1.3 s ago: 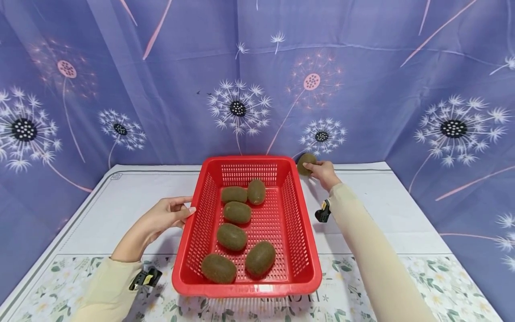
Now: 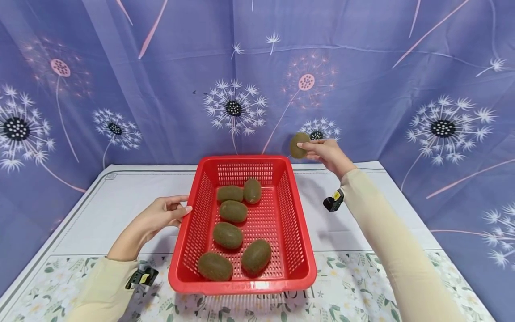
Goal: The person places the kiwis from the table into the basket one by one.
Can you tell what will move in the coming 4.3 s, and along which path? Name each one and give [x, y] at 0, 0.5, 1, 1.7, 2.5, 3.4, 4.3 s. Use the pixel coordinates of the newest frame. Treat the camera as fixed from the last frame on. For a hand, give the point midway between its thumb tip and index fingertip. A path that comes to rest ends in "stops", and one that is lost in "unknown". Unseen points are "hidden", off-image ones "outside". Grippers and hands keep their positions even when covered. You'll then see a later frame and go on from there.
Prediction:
brown kiwi: [300, 146] [283, 139] [260, 139] [244, 159] [249, 189] [255, 203] [257, 214]
right hand: [306, 144] [289, 137] [264, 138] [249, 157] [254, 187] [254, 194] [257, 201]

